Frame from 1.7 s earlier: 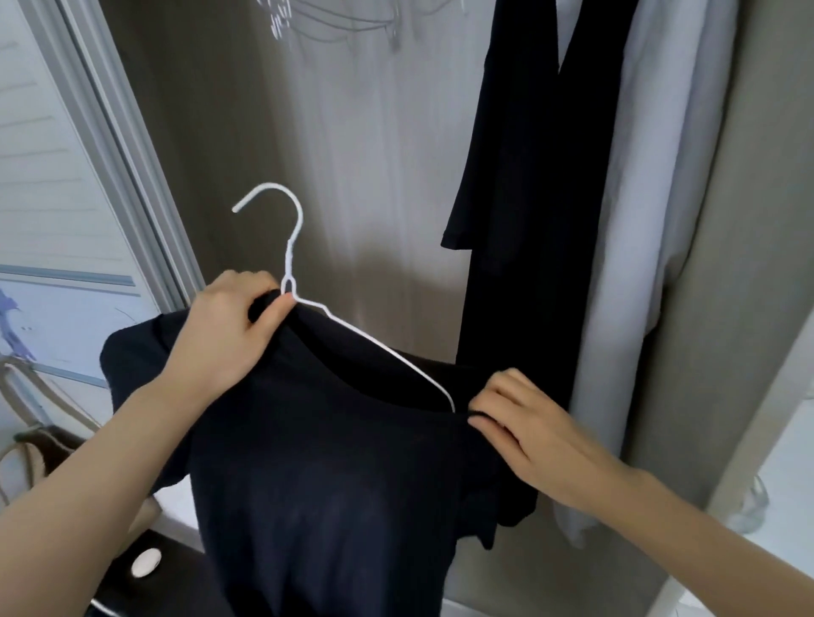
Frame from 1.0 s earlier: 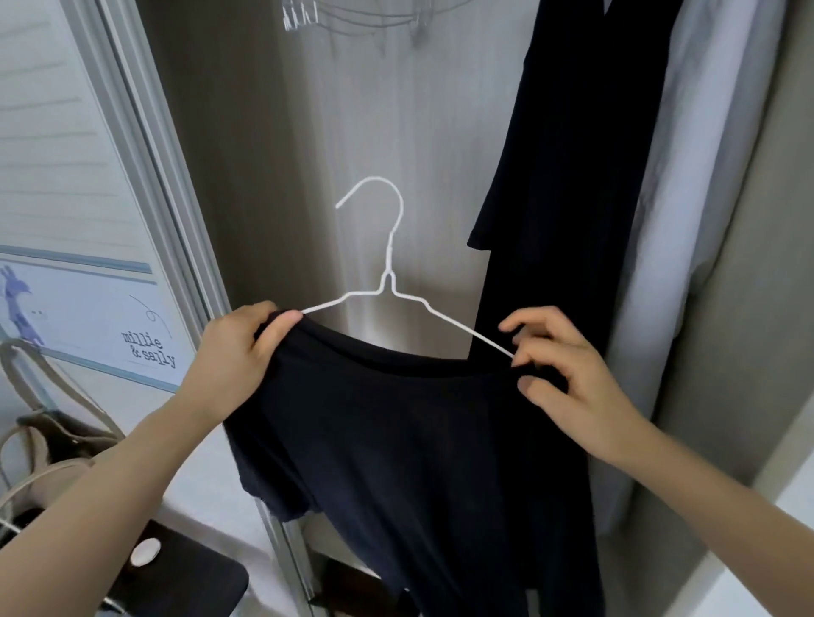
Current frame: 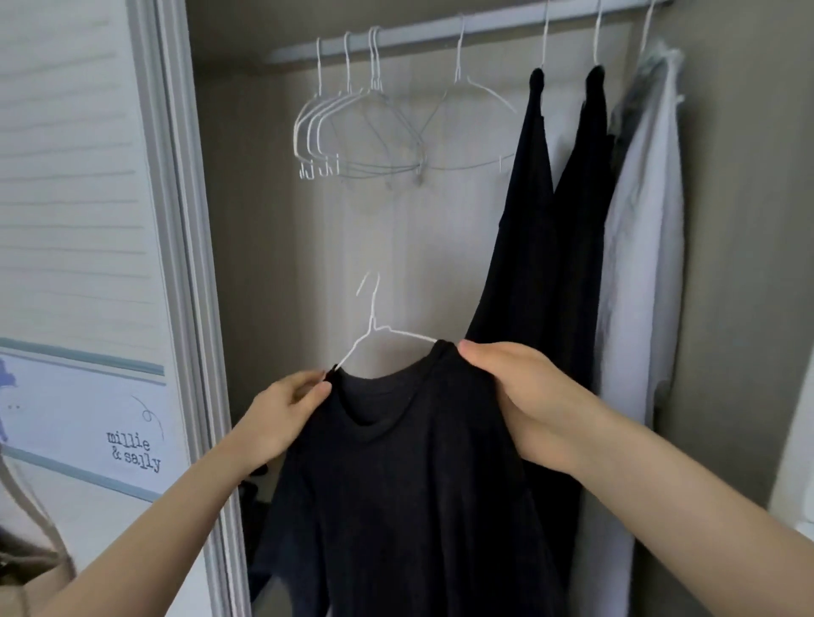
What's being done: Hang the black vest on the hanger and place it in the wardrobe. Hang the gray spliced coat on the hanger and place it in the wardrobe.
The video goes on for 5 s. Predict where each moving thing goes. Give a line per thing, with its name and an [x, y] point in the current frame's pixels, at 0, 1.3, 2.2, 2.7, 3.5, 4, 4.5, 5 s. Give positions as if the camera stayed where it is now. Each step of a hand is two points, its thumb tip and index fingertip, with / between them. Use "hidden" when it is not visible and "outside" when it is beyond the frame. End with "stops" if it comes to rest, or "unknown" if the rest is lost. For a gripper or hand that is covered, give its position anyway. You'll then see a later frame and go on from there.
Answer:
black short-sleeved top: [407, 496] [444, 359] [496, 226] [504, 231] [472, 300] [494, 311] [494, 311] hidden
white wire hanger: [374, 329] [480, 150] [510, 16] [505, 62] [506, 70] [506, 70] hidden hidden
left hand: [327, 385]/[332, 373] [420, 361]/[432, 350] [477, 218]/[483, 211] [482, 255]/[489, 238] [466, 333]/[472, 298] [323, 376]/[332, 354] outside unknown
right hand: [453, 351]/[425, 376] [488, 182]/[479, 199] [518, 19]/[516, 25] [549, 78]/[543, 88] [505, 232]/[511, 165] [370, 341]/[370, 291] outside unknown

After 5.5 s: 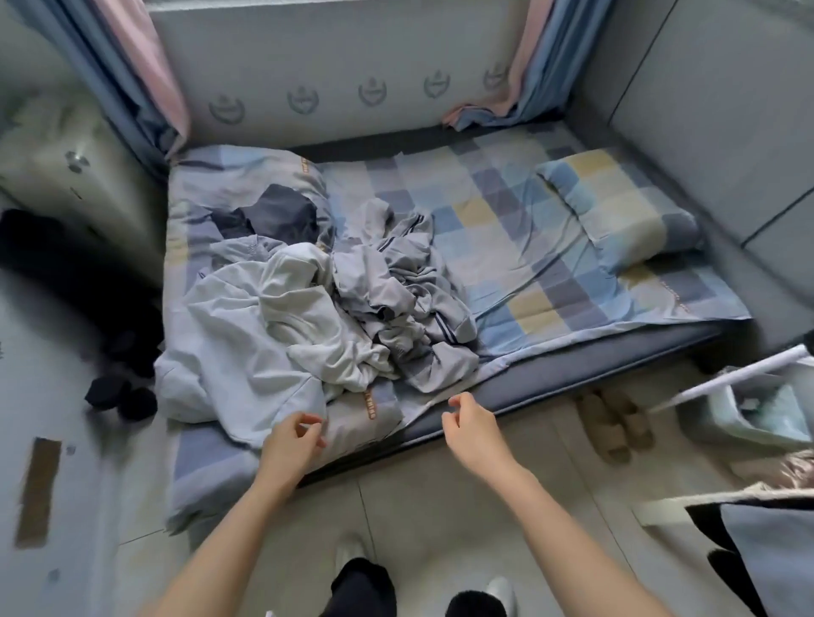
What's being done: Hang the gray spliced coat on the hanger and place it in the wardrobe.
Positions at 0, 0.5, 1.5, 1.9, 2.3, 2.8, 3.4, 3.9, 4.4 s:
two-tone gray spliced coat: [379, 280] [379, 280] [368, 281] [397, 252] [428, 175] [486, 283] [752, 540] outside outside
left hand: [317, 429]/[323, 431] [335, 323]/[335, 325] [357, 265]/[357, 266] [376, 142]/[368, 165] outside [485, 36]/[441, 76] outside unknown
right hand: [449, 413]/[451, 405] [416, 300]/[422, 306] [396, 281]/[386, 284] [412, 222]/[417, 213] [421, 103]/[461, 91] [643, 65]/[666, 35] outside unknown

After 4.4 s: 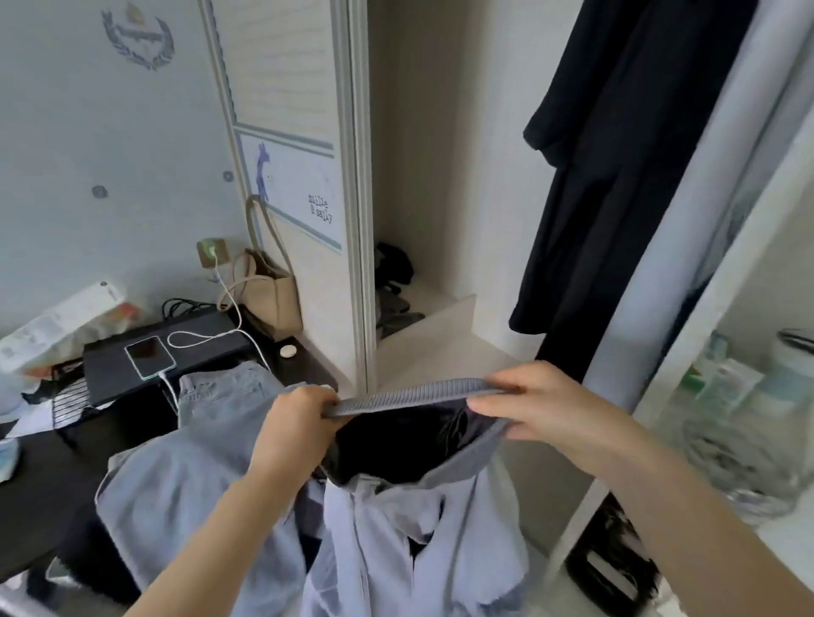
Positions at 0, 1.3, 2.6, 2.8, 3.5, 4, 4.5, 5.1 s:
two-tone gray spliced coat: [420, 534] [379, 265] [419, 138] [428, 141] [421, 140] [410, 175] [390, 263] [376, 281]
white wire hanger: hidden outside outside outside outside outside [466, 99] [442, 98]
left hand: [351, 411]/[338, 418] [360, 220]/[360, 223] [431, 11]/[429, 24] [438, 12]/[434, 28] [442, 25]/[438, 42] [432, 51]/[418, 69] [417, 144]/[396, 159] [401, 170]/[397, 181]
right hand: [467, 401]/[462, 407] [452, 198]/[445, 201] outside outside outside outside [587, 43]/[567, 66] [609, 91]/[628, 107]

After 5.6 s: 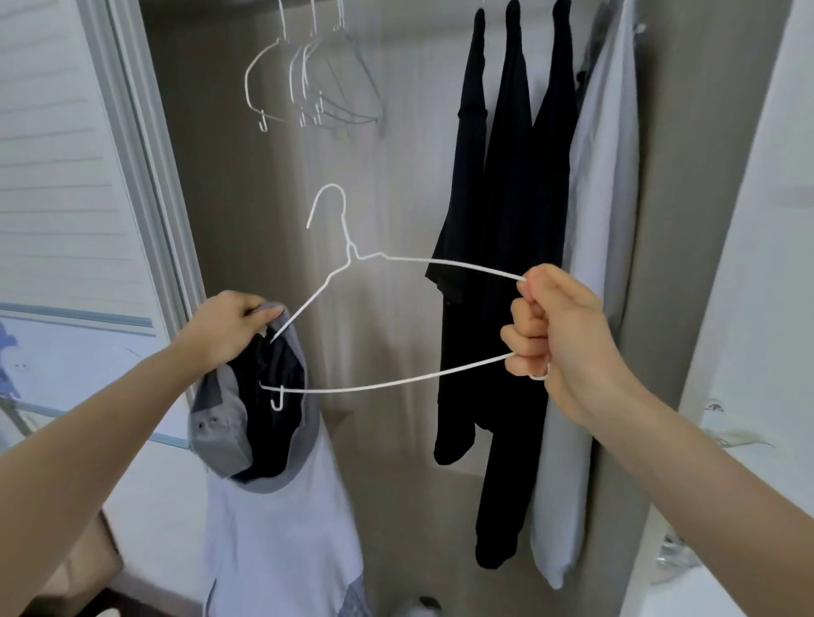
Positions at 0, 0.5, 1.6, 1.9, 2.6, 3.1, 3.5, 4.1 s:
two-tone gray spliced coat: [273, 502] [314, 469] [298, 451] [321, 462] [373, 489] [361, 496] [401, 462] [397, 459]
white wire hanger: [382, 318] [363, 294] [316, 294] [289, 305] [341, 324] [328, 318] [387, 271] [358, 268]
left hand: [278, 305]/[264, 332] [295, 236]/[292, 266] [284, 208]/[266, 248] [261, 258]/[235, 290] [354, 279]/[327, 317] [371, 310]/[337, 311] [245, 356]/[243, 354] [303, 310]/[281, 335]
right hand: [529, 277]/[558, 307] [514, 303]/[518, 347] [376, 454]/[394, 446] [449, 401]/[462, 400] [416, 325]/[404, 297] [394, 312]/[427, 343] [457, 267]/[471, 307] [431, 261]/[457, 286]

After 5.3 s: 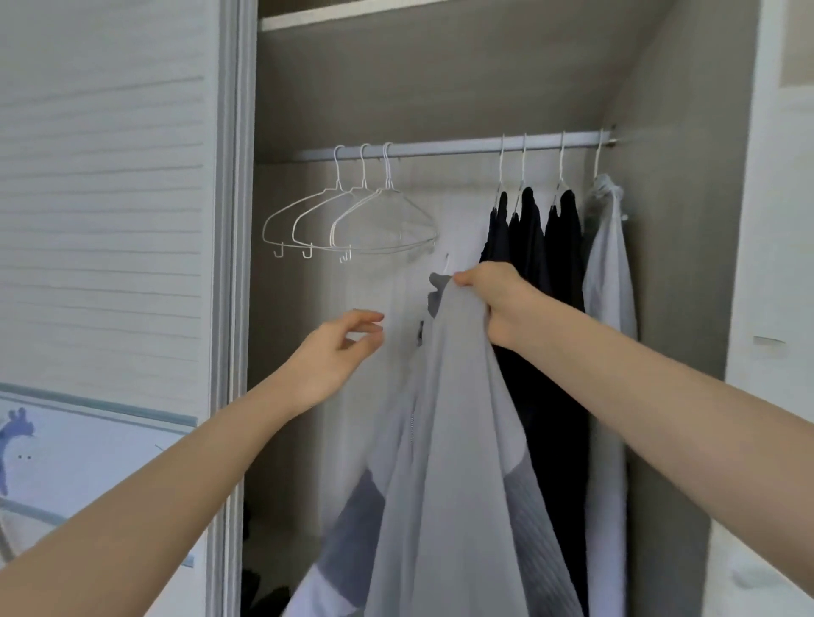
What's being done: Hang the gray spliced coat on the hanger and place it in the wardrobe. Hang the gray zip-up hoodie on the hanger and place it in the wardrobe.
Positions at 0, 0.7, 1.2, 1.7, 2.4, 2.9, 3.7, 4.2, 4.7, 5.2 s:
two-tone gray spliced coat: [445, 471] [408, 370] [430, 337] [449, 359] [449, 436] stops
white wire hanger: [446, 270] [451, 162] [460, 163] [462, 188] [469, 200] hidden hidden hidden hidden hidden
left hand: [385, 330]/[387, 314] [391, 320]/[391, 290] [425, 289]/[428, 273] [444, 338]/[440, 322] [352, 451]/[358, 427] outside unknown
right hand: [456, 287]/[447, 285] [424, 174]/[428, 183] [448, 181]/[446, 179] [453, 224]/[458, 203] [412, 387]/[412, 345] outside unknown

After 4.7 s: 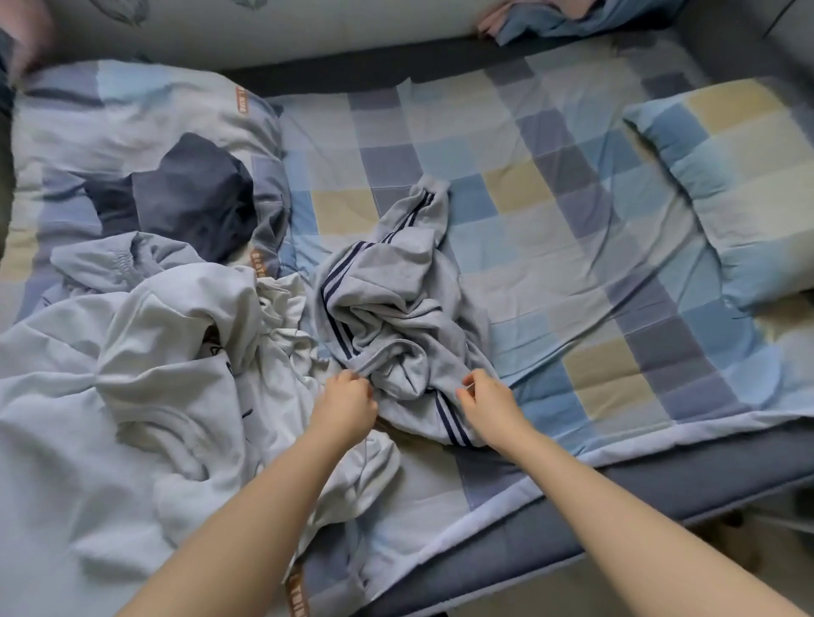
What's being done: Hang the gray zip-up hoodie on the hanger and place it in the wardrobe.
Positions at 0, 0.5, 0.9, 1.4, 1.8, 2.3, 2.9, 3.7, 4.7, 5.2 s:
gray zip-up hoodie with striped sleeves: [401, 324] [404, 327] [424, 340] [561, 480] hidden hidden hidden hidden hidden hidden
left hand: [366, 395]/[367, 393] [384, 386]/[375, 382] [420, 423]/[404, 421] [501, 573]/outside unknown
right hand: [461, 386]/[467, 384] [417, 382]/[433, 361] [474, 415]/[473, 420] outside unknown

